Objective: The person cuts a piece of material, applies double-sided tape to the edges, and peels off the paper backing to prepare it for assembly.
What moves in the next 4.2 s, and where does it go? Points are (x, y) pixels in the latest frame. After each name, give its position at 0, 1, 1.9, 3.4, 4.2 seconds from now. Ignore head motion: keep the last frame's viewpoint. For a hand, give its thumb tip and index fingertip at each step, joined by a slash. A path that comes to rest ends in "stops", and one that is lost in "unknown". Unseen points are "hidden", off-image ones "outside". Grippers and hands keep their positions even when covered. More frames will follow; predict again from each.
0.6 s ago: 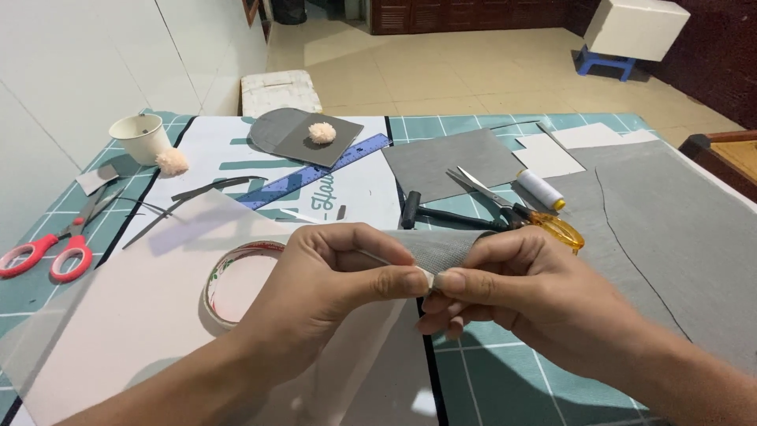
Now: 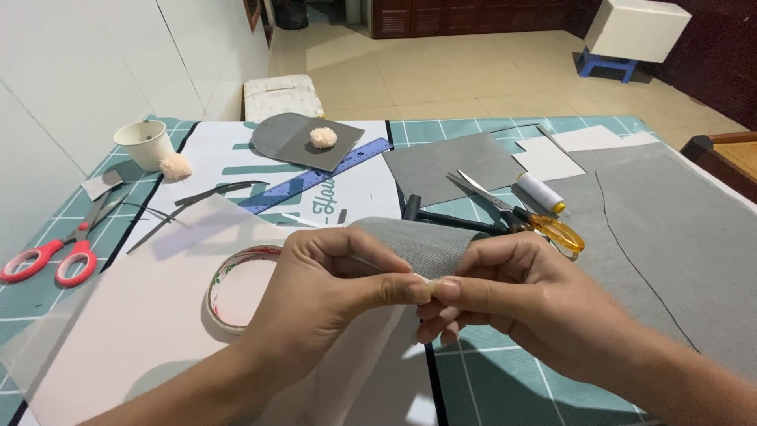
gray fabric piece with taped edge: (423, 246) (417, 245) (414, 238) (442, 235) (432, 232)
white tape backing strip: (416, 276) hidden (421, 258) (420, 246) (383, 229)
left hand: (422, 285)/(407, 276) (424, 273)/(422, 260) (408, 261)/(407, 248) (406, 252)/(411, 231) (398, 251)/(392, 251)
right hand: (441, 290)/(424, 296) (441, 271)/(422, 290) (454, 258)/(414, 267) (461, 249)/(433, 248) (445, 254)/(426, 277)

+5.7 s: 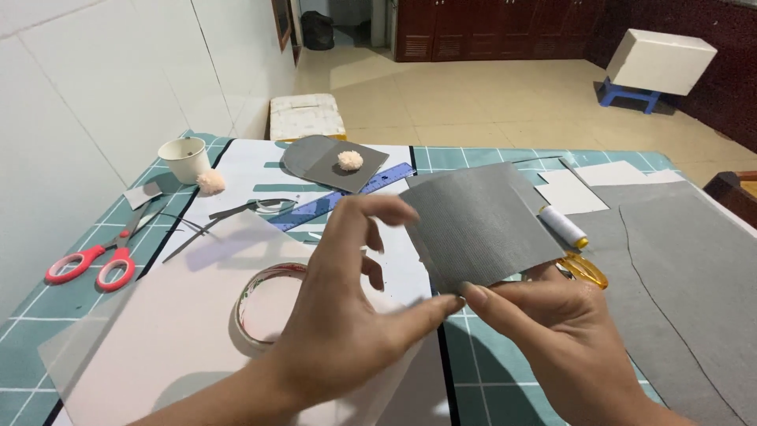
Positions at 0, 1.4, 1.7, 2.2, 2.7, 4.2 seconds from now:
gray fabric piece with taped edge: (479, 225) (482, 348) (490, 331) (482, 324) (483, 322) (504, 367)
left hand: (452, 304)/(412, 225) (423, 360)/(455, 223) (400, 297)/(422, 191) (411, 275)/(392, 223) (413, 268)/(406, 236) (388, 265)/(473, 250)
right hand: (465, 292)/(471, 338) (483, 310)/(489, 306) (486, 283)/(492, 281) (487, 273)/(488, 267) (485, 269)/(483, 269) (497, 309)/(477, 337)

